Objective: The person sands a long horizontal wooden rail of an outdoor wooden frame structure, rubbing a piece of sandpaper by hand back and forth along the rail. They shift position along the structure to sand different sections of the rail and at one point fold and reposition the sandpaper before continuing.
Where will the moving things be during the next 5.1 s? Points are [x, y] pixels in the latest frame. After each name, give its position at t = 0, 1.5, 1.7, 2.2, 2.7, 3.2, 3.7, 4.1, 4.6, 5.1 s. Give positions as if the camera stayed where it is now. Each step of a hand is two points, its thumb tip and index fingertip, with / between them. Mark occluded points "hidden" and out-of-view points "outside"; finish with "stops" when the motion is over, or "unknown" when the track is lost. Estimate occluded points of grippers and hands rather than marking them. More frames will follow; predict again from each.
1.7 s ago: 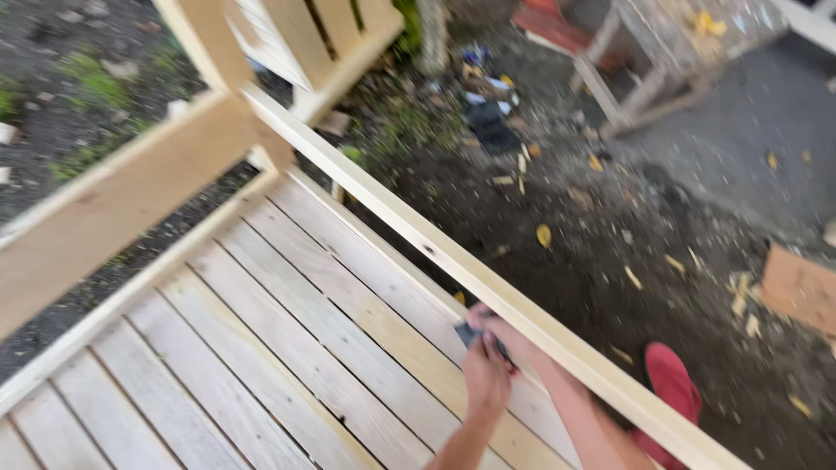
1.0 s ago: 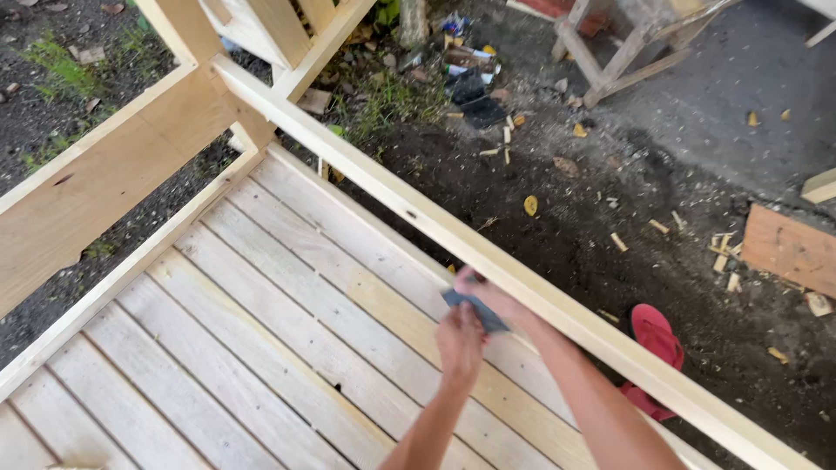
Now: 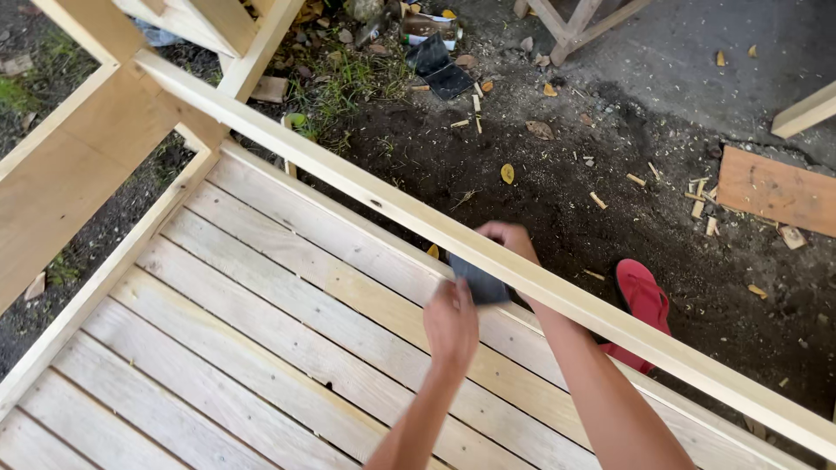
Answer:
dark gray folded sandpaper: [479, 281] [500, 300] [500, 282] [494, 323] [521, 310] [554, 373] [541, 345] [535, 336] [509, 320] [533, 324]
left hand: [462, 278]/[462, 298] [494, 297]/[503, 310] [491, 295]/[499, 314] [474, 348]/[477, 371] [499, 278]/[494, 248] [562, 360]/[562, 340] [531, 330]/[532, 321] [515, 321]/[519, 304] [509, 299]/[510, 300] [538, 328]/[525, 316]
right hand: [470, 245]/[468, 245] [497, 266]/[500, 267] [502, 253]/[503, 253] [516, 317]/[515, 297] [514, 273]/[516, 262] [558, 380]/[571, 385] [523, 346]/[525, 349] [509, 343]/[511, 333] [513, 307]/[512, 317] [537, 344]/[538, 355]

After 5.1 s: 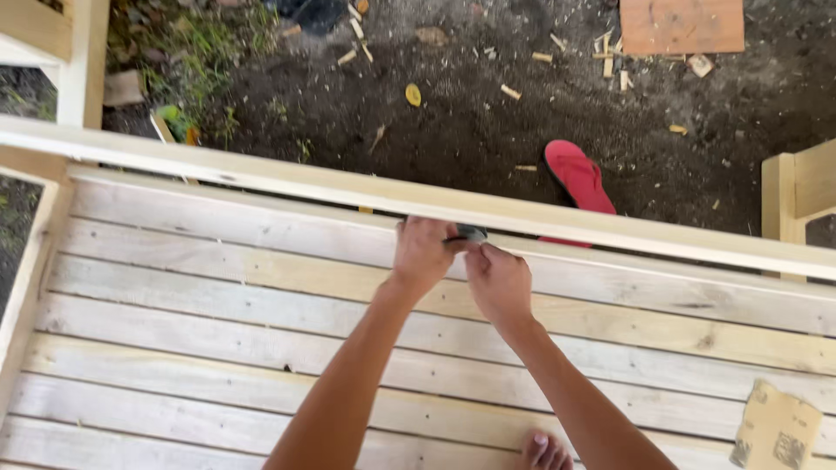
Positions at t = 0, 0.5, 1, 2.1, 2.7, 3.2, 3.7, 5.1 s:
dark gray folded sandpaper: [464, 235] [464, 245] [463, 255] [470, 250] [458, 251] [448, 251] [492, 262] hidden
left hand: [469, 237]/[453, 231] [377, 214]/[370, 191] [455, 238]/[440, 236] [480, 219]/[460, 227] [505, 224]/[490, 232] [455, 205]/[441, 226] [496, 240]/[502, 223] [417, 173]/[405, 198]
right hand: [472, 252]/[478, 262] [434, 221]/[440, 230] [475, 268]/[481, 272] [485, 263]/[484, 268] [505, 226]/[522, 244] [506, 230]/[516, 248] [509, 225]/[512, 243] [475, 226]/[485, 233]

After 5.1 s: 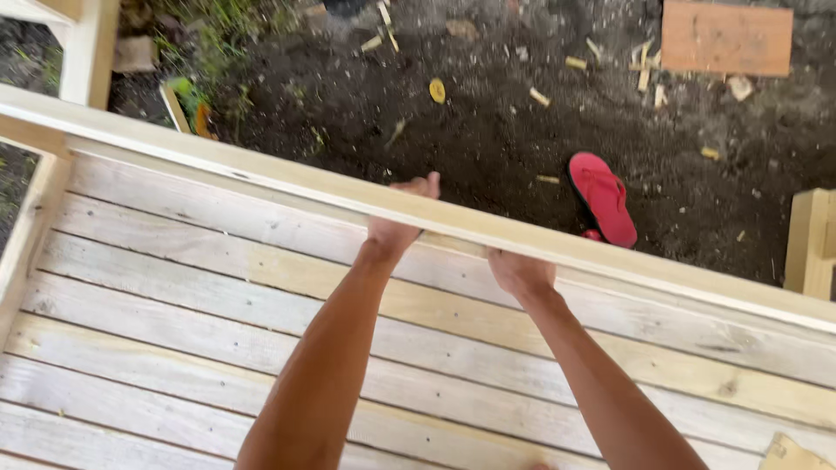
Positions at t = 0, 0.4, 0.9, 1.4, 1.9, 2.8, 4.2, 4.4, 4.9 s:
dark gray folded sandpaper: hidden [405, 254] [402, 248] [416, 244] [430, 281] [403, 222] [356, 198] [351, 225] [348, 201]
left hand: [438, 179]/[422, 204] [419, 224]/[407, 219] [409, 206]/[405, 206] [394, 219]/[403, 223] [423, 275]/[402, 300] [407, 233]/[423, 239] [351, 209]/[373, 226] [349, 226]/[377, 240] [345, 208]/[367, 216]
right hand: [492, 240]/[501, 247] [495, 241]/[504, 245] [491, 232]/[505, 239] [418, 242]/[428, 212] [432, 260]/[438, 257] [396, 212]/[411, 215] [365, 194]/[377, 203] [352, 213]/[366, 210] [350, 181]/[358, 194]

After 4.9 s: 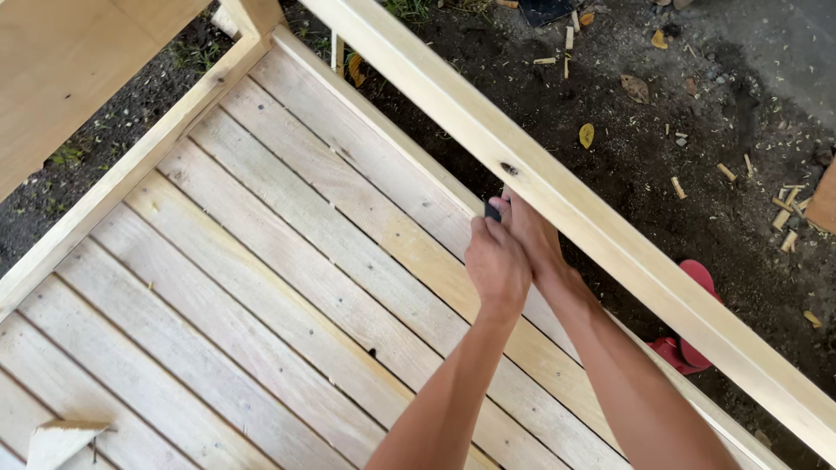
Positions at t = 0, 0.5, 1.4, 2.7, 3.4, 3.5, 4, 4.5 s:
dark gray folded sandpaper: [492, 213] [502, 240] [455, 161] [475, 223] [548, 290] [563, 307] [555, 271] [606, 333]
left hand: [493, 220]/[503, 236] [483, 216]/[493, 228] [451, 173]/[459, 192] [477, 230]/[490, 238] [524, 262]/[534, 269] [547, 287]/[556, 301] [553, 261]/[550, 274] [603, 333]/[603, 348]
right hand: [503, 194]/[501, 209] [480, 200]/[495, 200] [462, 154]/[472, 161] [478, 212]/[494, 214] [534, 254]/[549, 259] [558, 275]/[573, 275] [561, 231]/[557, 231] [607, 329]/[618, 323]

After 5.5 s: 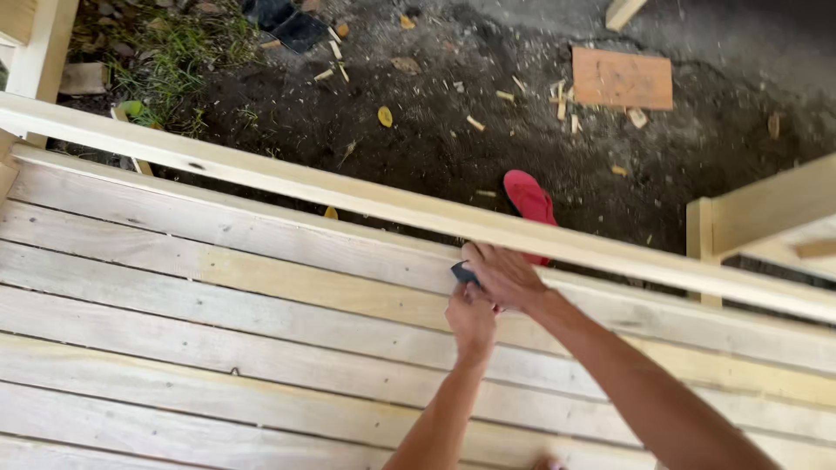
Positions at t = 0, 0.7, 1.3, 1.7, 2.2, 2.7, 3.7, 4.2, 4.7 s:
dark gray folded sandpaper: [468, 274] [463, 249] [487, 271] [472, 246] [549, 288] [512, 269] [513, 259] [512, 258] [515, 268]
left hand: [475, 275]/[487, 280] [453, 240]/[465, 246] [493, 276]/[501, 282] [476, 255]/[469, 254] [528, 282]/[522, 267] [497, 274]/[494, 244] [471, 234]/[449, 204] [492, 257]/[468, 242] [502, 268]/[494, 235]
right hand: [475, 282]/[474, 263] [446, 206]/[446, 216] [485, 263]/[489, 258] [478, 212]/[475, 222] [560, 292]/[587, 274] [506, 295]/[520, 261] [513, 295]/[524, 257] [515, 300]/[521, 258] [511, 298]/[529, 268]

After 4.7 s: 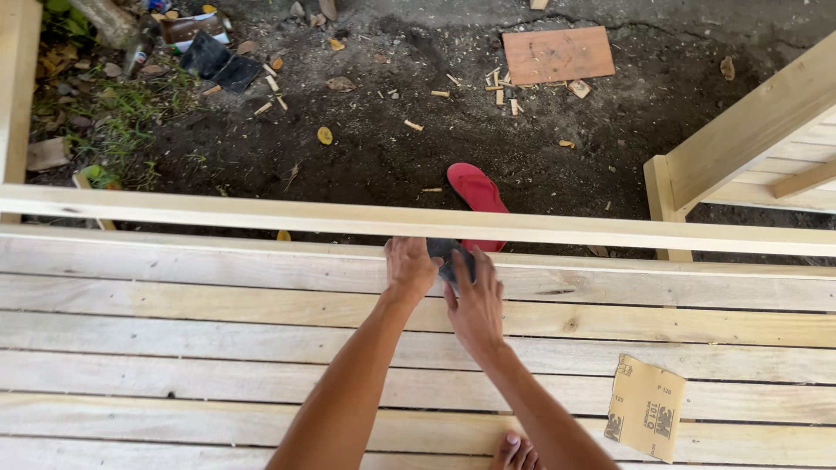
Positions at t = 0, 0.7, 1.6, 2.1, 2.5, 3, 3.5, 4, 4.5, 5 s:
dark gray folded sandpaper: [449, 257] [447, 271] [430, 266] [424, 266] [418, 265] [464, 270] [509, 275] [501, 273] [478, 283] [476, 290]
left hand: [441, 260]/[427, 229] [441, 270]/[439, 256] [424, 261]/[425, 250] [425, 275]/[420, 276] [404, 150]/[374, 179] [401, 172]/[366, 208] [406, 178]/[370, 199] [405, 253]/[397, 266] [386, 258]/[393, 252] [455, 271]/[449, 270]
right hand: [447, 287]/[458, 255] [447, 276]/[459, 279] [438, 250]/[442, 246] [434, 210]/[444, 239] [407, 256]/[422, 245] [407, 198]/[426, 222] [472, 272]/[482, 255] [468, 265]/[483, 251] [477, 246]/[484, 243] [478, 289]/[486, 296]

